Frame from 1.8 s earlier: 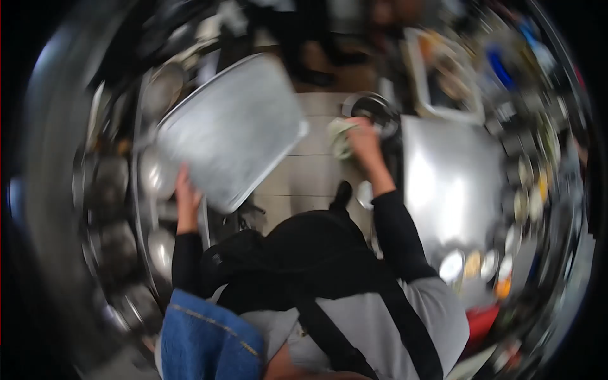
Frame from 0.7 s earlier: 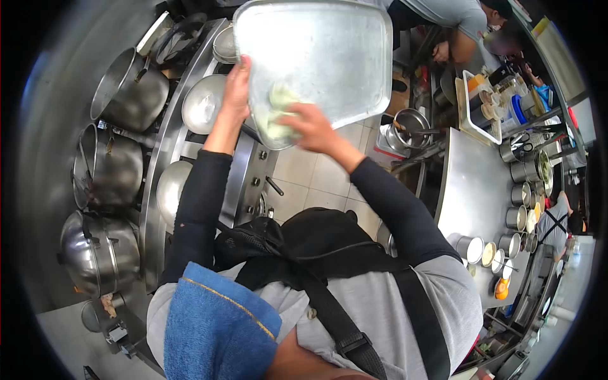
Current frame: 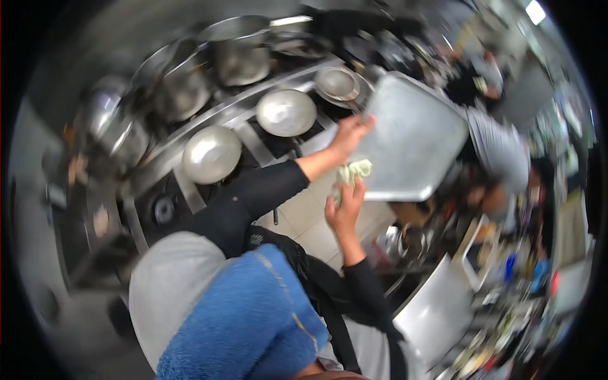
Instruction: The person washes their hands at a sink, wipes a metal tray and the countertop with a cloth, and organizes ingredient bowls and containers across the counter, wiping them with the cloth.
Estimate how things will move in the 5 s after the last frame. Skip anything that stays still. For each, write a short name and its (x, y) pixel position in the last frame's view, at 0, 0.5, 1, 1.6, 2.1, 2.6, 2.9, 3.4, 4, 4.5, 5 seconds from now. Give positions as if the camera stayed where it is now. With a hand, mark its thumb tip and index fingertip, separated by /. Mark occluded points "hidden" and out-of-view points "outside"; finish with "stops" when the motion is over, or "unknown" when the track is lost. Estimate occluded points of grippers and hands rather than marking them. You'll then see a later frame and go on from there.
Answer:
large metal tray: (409, 138) (409, 160) (395, 179) (339, 178) (350, 144) (369, 122) (359, 125) (354, 134) (352, 118) (383, 146) (410, 185)
pale green cloth: (352, 176) (342, 176) (370, 148) (412, 157) (425, 168) (388, 179) (324, 193) (298, 177) (302, 159) (434, 277) (458, 336)
left hand: (373, 120)/(373, 127) (349, 122)/(360, 128) (344, 138)/(354, 145) (330, 147)/(333, 156) (301, 107)/(314, 116) (298, 93)/(312, 97) (316, 107)/(323, 110) (310, 102)/(322, 111) (315, 95)/(315, 98) (328, 100)/(327, 103) (382, 142)/(376, 145)
right hand: (351, 193)/(355, 184) (347, 193)/(356, 180) (377, 173)/(380, 156) (400, 157)/(401, 151) (410, 170)/(411, 160) (381, 191)/(383, 182) (339, 191)/(342, 179) (311, 199)/(303, 185) (296, 179)/(300, 170) (421, 287)/(434, 285) (459, 326)/(458, 330)

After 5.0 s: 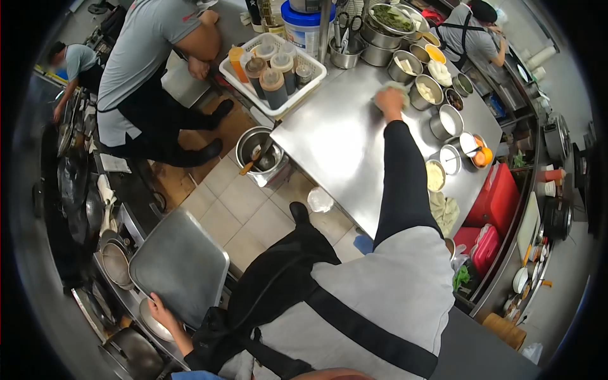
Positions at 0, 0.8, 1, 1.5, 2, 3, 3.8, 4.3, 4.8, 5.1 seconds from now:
large metal tray: (181, 266) (167, 199) (174, 186) (249, 205) (314, 186) (368, 143) stops
pale green cloth: (394, 94) (292, 142) (373, 231) (378, 247) (377, 310) (470, 234) (429, 196) (423, 223) (401, 241) (407, 244)
pale green cloth: (443, 211) (443, 211) (443, 211) (443, 211) (443, 211) (443, 211) (434, 221) (423, 234) (416, 258) (422, 265)
stacked steel cups of brown food: (437, 251) (437, 251) (437, 251) (437, 251) (437, 251) (437, 251) (428, 254) (417, 261) (448, 214) (451, 214)
left hand: (152, 293)/(157, 291) (102, 223)/(108, 216) (100, 205)/(114, 197) (174, 207)/(191, 201) (242, 206)/(257, 196) (295, 181)/(285, 175) (425, 263)/(417, 245) (417, 268)/(411, 251) (450, 221)/(443, 219) (455, 230)/(437, 212)
right hand: (379, 94)/(385, 92) (296, 171)/(298, 156) (367, 256)/(373, 245) (377, 278)/(382, 266) (384, 320)/(386, 313) (479, 240)/(479, 235) (447, 221)/(446, 211) (451, 236)/(444, 235) (425, 267)/(420, 262) (449, 258)/(455, 241)

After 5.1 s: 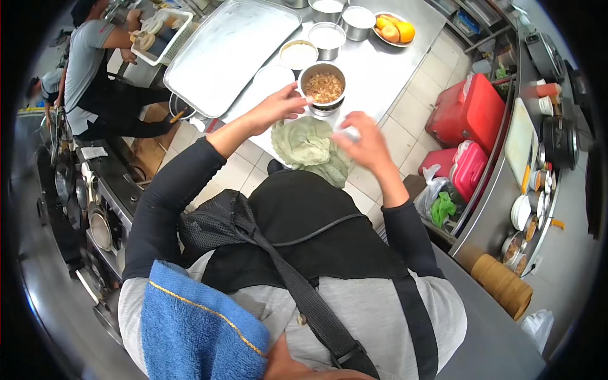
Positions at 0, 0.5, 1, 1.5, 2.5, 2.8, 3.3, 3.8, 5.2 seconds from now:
pale green cloth: (306, 144) (306, 144) (306, 144) (306, 144) (306, 144) (306, 144) (306, 144) (306, 144) (202, 114)
pale green cloth: (329, 169) (329, 169) (329, 169) (329, 169) (329, 169) (329, 169) (329, 169) (329, 169) (277, 88)
stacked steel cups of brown food: (323, 86) (337, 80) (172, 78) (182, 77) stops
steel cup of white powder: (274, 81) (274, 81) (274, 81) (274, 81) (276, 83) (270, 83) (222, 95) stops
steel cup of minced garlic: (298, 56) (298, 56) (298, 56) (298, 56) (298, 56) (296, 57) (292, 54) (319, 77) (356, 82)
left hand: (309, 96)/(300, 87) (311, 86)/(315, 83) (154, 88)/(164, 88) (184, 100)/(189, 103) (272, 105)/(266, 61) (266, 97)/(260, 62) (213, 105)/(215, 78) (238, 137)/(252, 118) (162, 80)/(175, 68)
right hand: (335, 144)/(338, 119) (323, 111)/(342, 81) (175, 101)/(183, 69) (239, 89)/(268, 78) (341, 72)/(353, 69) (294, 76)/(294, 30) (293, 64)/(275, 36) (316, 90)/(314, 52) (257, 106)/(263, 91)

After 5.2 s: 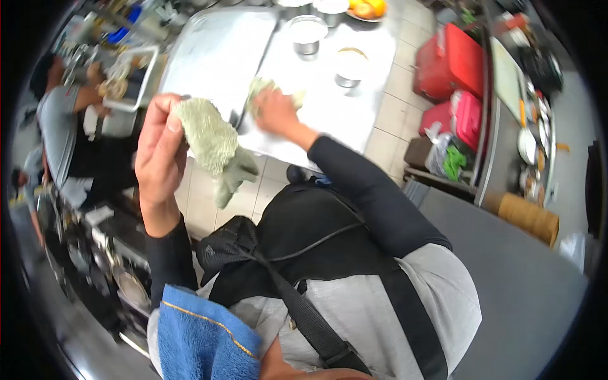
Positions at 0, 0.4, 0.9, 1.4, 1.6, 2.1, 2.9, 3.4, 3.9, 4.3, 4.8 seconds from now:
pale green cloth: (215, 144) (266, 108) (405, 118) (380, 72) (333, 76) (350, 89) (342, 99) (345, 102) (345, 102) (347, 92) (343, 86)
pale green cloth: (271, 95) (459, 166) (502, 172) stops
steel cup of minced garlic: (350, 66) (350, 66) (350, 66) (320, 89) (300, 106) (298, 106) (307, 111) (308, 112) (311, 112) (307, 113) (303, 115)
left hand: (168, 122)/(177, 104) (232, 92)/(243, 81) (371, 73)/(363, 75) (307, 90)/(302, 86) (283, 100)/(282, 97) (280, 102)/(278, 99) (289, 109)/(287, 108) (288, 104)/(286, 107) (292, 100)/(287, 100) (290, 111)/(290, 115) (285, 111)/(281, 109)
right hand: (258, 118)/(259, 102) (467, 169)/(476, 162) (429, 101)/(423, 90) (383, 49)/(381, 44) (313, 60)/(313, 68) (310, 89)/(314, 83) (316, 94)/(318, 85) (316, 95)/(315, 88) (314, 94)/(314, 88) (316, 93)/(317, 87) (310, 96)/(310, 91)

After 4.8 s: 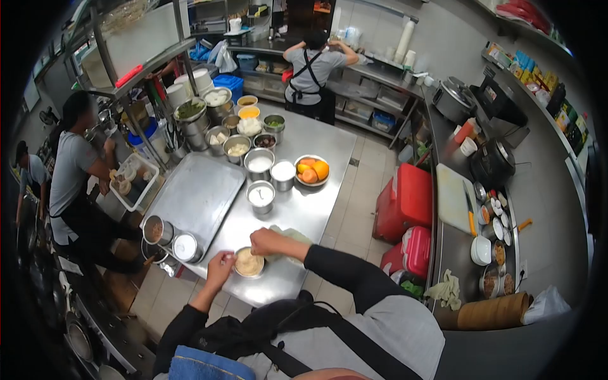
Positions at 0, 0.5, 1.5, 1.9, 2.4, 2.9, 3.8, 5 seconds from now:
pale green cloth: (290, 241) (285, 254) (276, 255) (258, 248) (262, 252) (254, 245) (242, 298) (296, 214)
steel cup of minced garlic: (249, 262) (247, 260) (237, 252) (246, 244) (250, 245) (195, 266) (177, 261) (200, 221)
steel cup of white seasoning with spoon: (261, 197) (261, 197) (261, 197) (261, 197) (261, 197) (261, 197) (261, 197) (254, 223)
left hand: (235, 257)/(233, 255) (234, 253)/(233, 250) (234, 266)/(226, 233) (246, 256)/(243, 224) (251, 264)/(247, 229) (205, 280)/(186, 251) (185, 274)/(163, 244) (242, 218)/(241, 217)
right hand: (254, 249)/(256, 245) (247, 246)/(251, 241) (280, 272)/(270, 260) (259, 248)/(257, 239) (252, 224)/(238, 229) (235, 258)/(233, 240) (245, 305)/(239, 301) (268, 190)/(272, 195)

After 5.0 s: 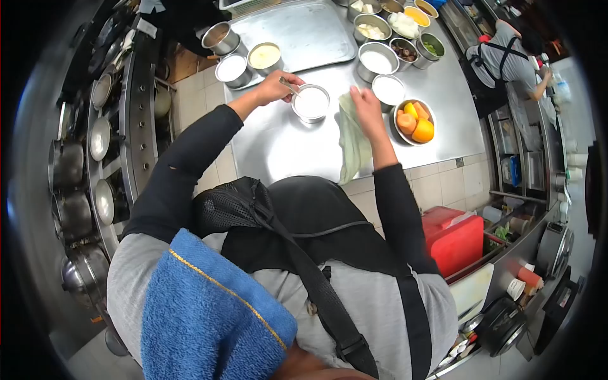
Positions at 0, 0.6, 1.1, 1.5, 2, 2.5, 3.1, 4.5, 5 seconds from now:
pale green cloth: (353, 138) (338, 136) (334, 128) (329, 129) (312, 120) (317, 122) (320, 136) (320, 136) (306, 131)
steel cup of white seasoning with spoon: (311, 104) (300, 108) (298, 93) (292, 101) (296, 96) (316, 61) (300, 49) stops
steel cup of white powder: (388, 92) (388, 92) (388, 92) (388, 92) (388, 92) (388, 92) (388, 92) (331, 34) (334, 41)
left hand: (301, 88)/(304, 87) (286, 96)/(286, 95) (280, 86)/(281, 84) (279, 87)/(284, 77) (282, 104)/(281, 86) (301, 71)/(296, 53) (300, 55)/(274, 49) (205, 78)/(211, 77) (252, 127)/(252, 105)
right hand: (353, 90)/(353, 98) (316, 101)/(323, 104) (306, 78)/(312, 82) (295, 79)/(301, 84) (327, 95)/(324, 97) (325, 90)/(311, 87) (303, 61)/(316, 31) (328, 42)/(331, 19) (304, 150)/(309, 128)

